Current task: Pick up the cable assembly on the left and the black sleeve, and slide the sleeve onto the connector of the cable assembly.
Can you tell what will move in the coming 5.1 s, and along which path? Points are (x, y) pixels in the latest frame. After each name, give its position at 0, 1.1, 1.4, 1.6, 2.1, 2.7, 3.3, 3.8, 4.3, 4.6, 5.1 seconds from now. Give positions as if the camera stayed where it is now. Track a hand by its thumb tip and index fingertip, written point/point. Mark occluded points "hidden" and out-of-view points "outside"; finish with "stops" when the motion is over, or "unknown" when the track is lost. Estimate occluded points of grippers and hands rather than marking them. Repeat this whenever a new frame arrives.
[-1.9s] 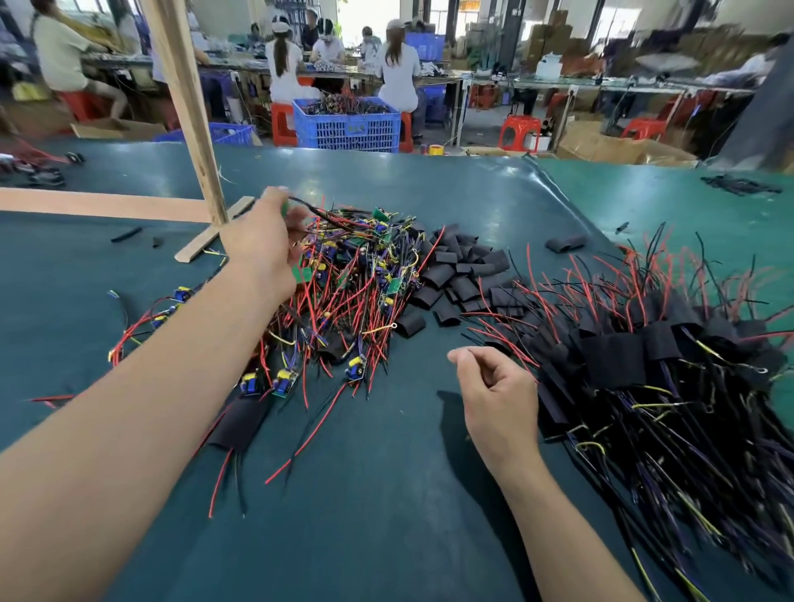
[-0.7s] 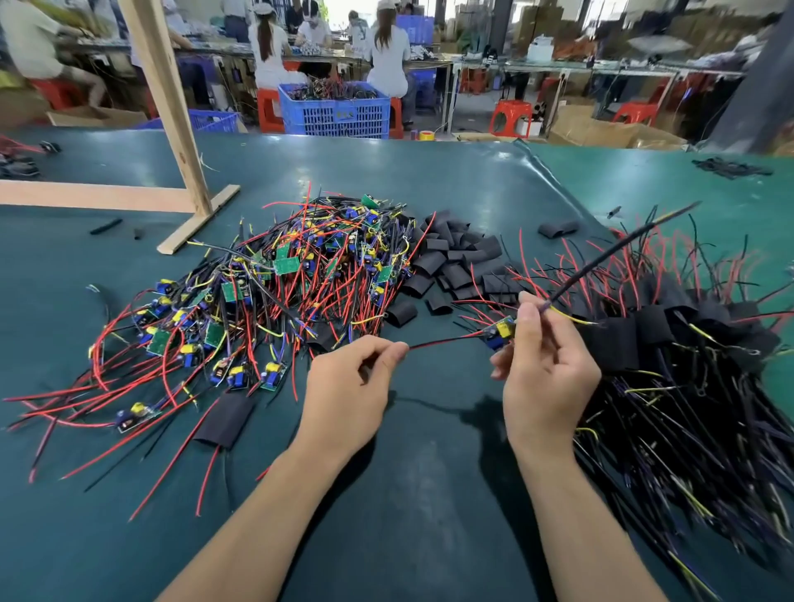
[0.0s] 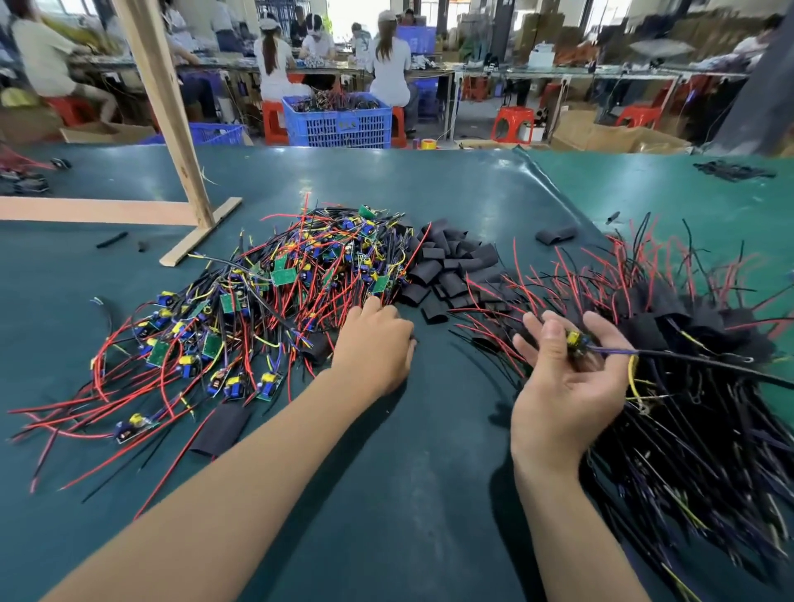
cable assembly with small circuit board: (576, 341) (524, 342) (533, 343) (532, 343) (524, 342) (448, 367) (416, 370) (415, 364) (410, 368) (410, 369) (410, 376)
black sleeve: hidden (354, 357) (360, 363) (359, 358) (353, 355) (374, 378) (386, 380) (386, 375) (389, 377) (389, 378) (388, 386)
left hand: (414, 333)/(406, 326) (359, 372)/(347, 331) (365, 379)/(357, 339) (365, 376)/(356, 338) (361, 369)/(349, 335) (379, 392)/(379, 355) (389, 393)/(386, 357) (391, 390)/(386, 356) (393, 389)/(388, 362) (395, 389)/(387, 360) (399, 393)/(380, 365)
right hand: (563, 323)/(592, 317) (494, 332)/(521, 311) (500, 332)/(532, 312) (499, 332)/(530, 312) (493, 332)/(523, 314) (451, 338)/(447, 337) (427, 356)/(424, 351) (427, 364)/(427, 347) (418, 368)/(422, 367) (416, 369)/(420, 371) (405, 378)/(405, 377)

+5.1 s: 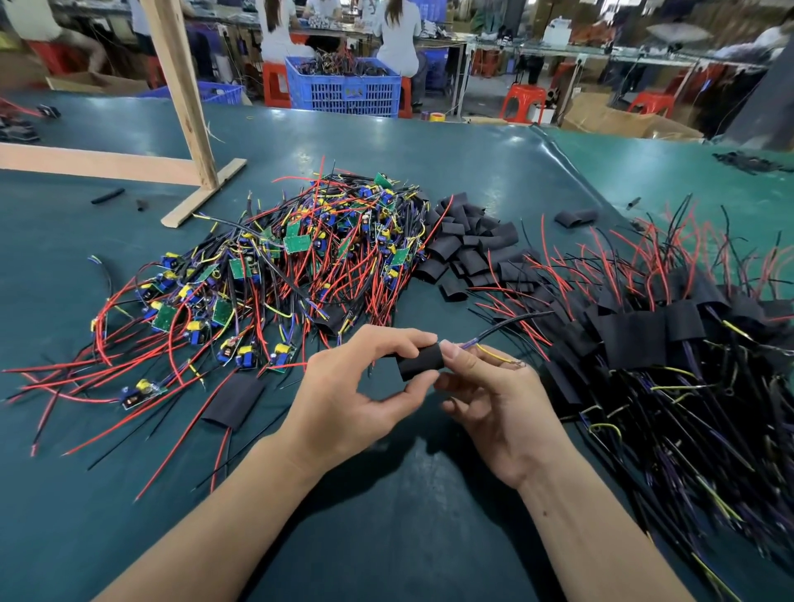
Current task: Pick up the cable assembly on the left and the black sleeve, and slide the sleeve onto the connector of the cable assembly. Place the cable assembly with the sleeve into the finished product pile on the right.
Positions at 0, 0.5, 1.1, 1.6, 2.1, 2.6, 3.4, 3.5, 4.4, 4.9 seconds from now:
cable assembly with small circuit board: (444, 353) (438, 354) (445, 348) (453, 329) (453, 332) (461, 332) (572, 363) stops
black sleeve: (421, 361) (413, 364) (430, 346) (440, 330) (438, 332) (445, 330) (570, 352) stops
left hand: (429, 370)/(414, 339) (428, 368)/(415, 342) (412, 351)/(407, 335) (420, 346)/(401, 309) (415, 340)/(406, 314) (415, 345)/(414, 320) (415, 352)/(425, 344) (421, 363)/(430, 354) (387, 255)/(384, 257) (399, 280)/(388, 271)
right hand: (439, 354)/(434, 354) (435, 349)/(421, 355) (446, 352)/(459, 338) (436, 348)/(437, 324) (454, 321)/(433, 311) (451, 329)/(424, 333) (532, 311)/(483, 326) (509, 314)/(473, 331) (469, 326)/(453, 345) (465, 328)/(452, 347)

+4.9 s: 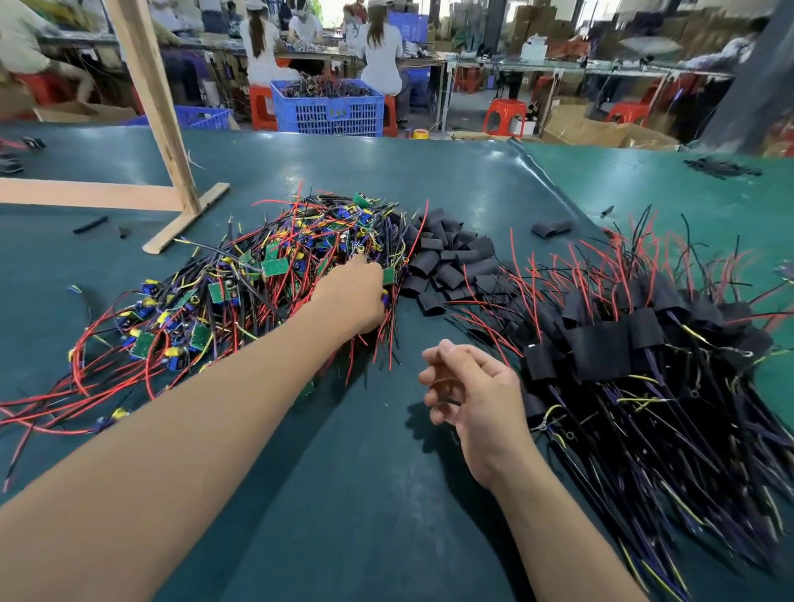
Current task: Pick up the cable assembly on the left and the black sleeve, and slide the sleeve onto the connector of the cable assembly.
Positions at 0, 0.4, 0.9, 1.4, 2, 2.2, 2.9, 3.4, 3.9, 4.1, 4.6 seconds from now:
cable assembly with ring terminal: hidden (358, 299) (276, 224) (318, 248) (387, 383) (407, 390) (435, 371) (458, 359) (457, 352) (520, 330) (541, 333)
black sleeve: (432, 302) (432, 302) (432, 302) (432, 302) (432, 302) (432, 302) (432, 302) (432, 302) (429, 305) (416, 281) (359, 396)
left hand: (378, 297)/(367, 288) (356, 305)/(352, 302) (278, 206)/(284, 206) (329, 250)/(315, 271) (385, 312)/(428, 324) (404, 321)/(446, 322) (330, 352)/(335, 338) (410, 323)/(411, 304) (421, 305)/(435, 296) (420, 286)/(435, 266) (367, 403)/(377, 370)
right hand: (437, 343)/(423, 362) (439, 345)/(424, 362) (437, 347)/(422, 364) (434, 350)/(422, 365) (409, 359)/(404, 352) (400, 377)/(390, 374) (428, 347)/(432, 351) (454, 329)/(463, 337) (455, 328)/(462, 332) (500, 318)/(513, 316) (519, 318)/(539, 310)

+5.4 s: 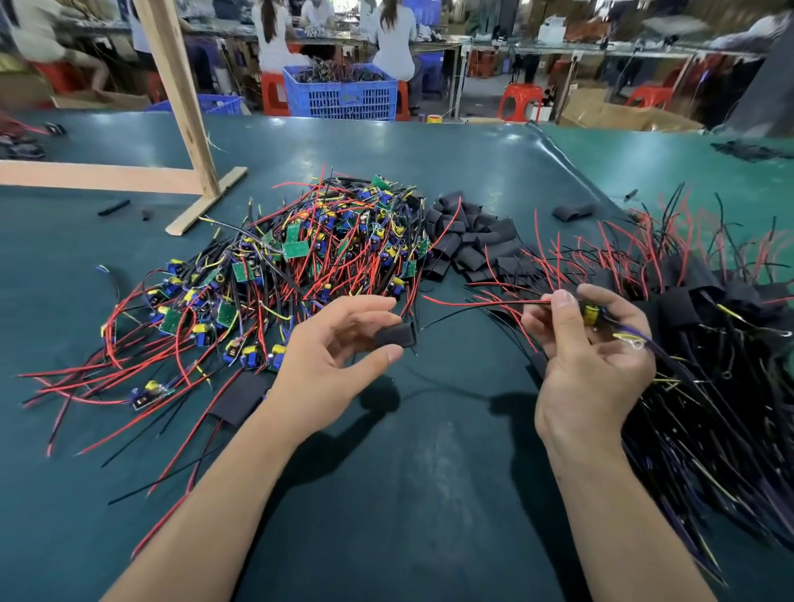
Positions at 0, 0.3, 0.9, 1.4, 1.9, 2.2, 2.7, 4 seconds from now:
cable assembly with ring terminal: (591, 314) (567, 312) (572, 314) (567, 313) (574, 316) (569, 316) (564, 320) (458, 340)
black sleeve: (395, 335) (385, 323) (388, 322) (377, 311) (386, 320) (393, 323) (390, 321) (400, 357)
left hand: (394, 356)/(392, 309) (391, 341)/(384, 304) (394, 339)/(384, 306) (386, 329)/(370, 295) (393, 339)/(379, 305) (399, 343)/(383, 309) (395, 344)/(381, 310) (414, 354)/(411, 331)
right hand: (558, 293)/(585, 291) (535, 296)/(559, 291) (542, 296)/(567, 293) (531, 297)/(554, 294) (540, 299)/(560, 295) (534, 304)/(554, 298) (530, 313)/(548, 309) (468, 322)/(455, 324)

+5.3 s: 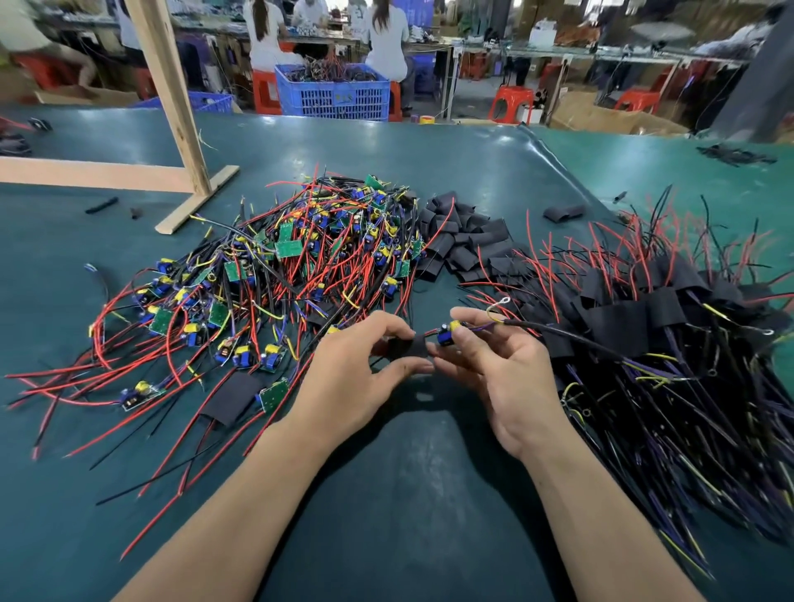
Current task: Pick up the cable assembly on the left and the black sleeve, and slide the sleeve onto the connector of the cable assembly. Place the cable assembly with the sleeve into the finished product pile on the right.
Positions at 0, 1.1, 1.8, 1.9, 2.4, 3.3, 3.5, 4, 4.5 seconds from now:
cable assembly with ring terminal: (449, 333) (438, 349) (430, 356) (431, 358) (453, 332) (508, 332) (576, 347) stops
black sleeve: (403, 348) (415, 351) (406, 359) (408, 363) (433, 332) (496, 321) (574, 338) stops
left hand: (430, 364)/(411, 337) (434, 372)/(418, 338) (427, 372)/(413, 346) (430, 374)/(416, 348) (418, 345)/(407, 319) (427, 332)/(434, 335) (418, 322)/(426, 335) (407, 339)/(403, 346) (411, 259)/(403, 261)
right hand: (452, 332)/(449, 316) (439, 349)/(437, 347) (436, 350)/(419, 354) (436, 351)/(413, 352) (459, 331)/(441, 332) (467, 313)/(454, 333) (591, 302)/(542, 318) (537, 302)/(468, 329) (532, 303)/(454, 336)

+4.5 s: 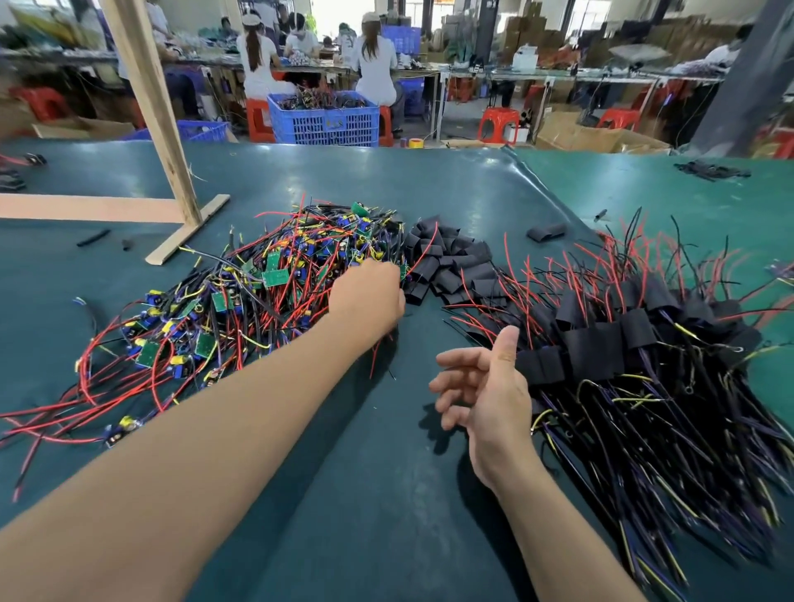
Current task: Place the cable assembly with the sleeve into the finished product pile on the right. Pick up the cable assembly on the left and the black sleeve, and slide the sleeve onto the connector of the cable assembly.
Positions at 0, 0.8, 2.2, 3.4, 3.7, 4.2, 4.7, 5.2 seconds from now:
cable assembly with red and black leads: hidden (379, 259) (420, 365) (438, 347) (442, 348) (446, 352) (454, 343) (530, 335)
black sleeve: (416, 292) (416, 292) (416, 292) hidden hidden (379, 383) (365, 391) (367, 397)
left hand: (395, 284)/(388, 287) (371, 263)/(359, 270) (412, 386)/(422, 352) (441, 295)/(445, 289) (412, 304)/(430, 283) (397, 384)/(388, 357) (381, 392)/(375, 357) (379, 402)/(384, 366)
right hand: (508, 328)/(436, 362) (500, 325)/(435, 365) (415, 367)/(407, 354) (436, 353)/(429, 341) (444, 350)/(436, 339) (449, 353)/(442, 343) (455, 347)/(452, 337) (514, 329)/(542, 315)

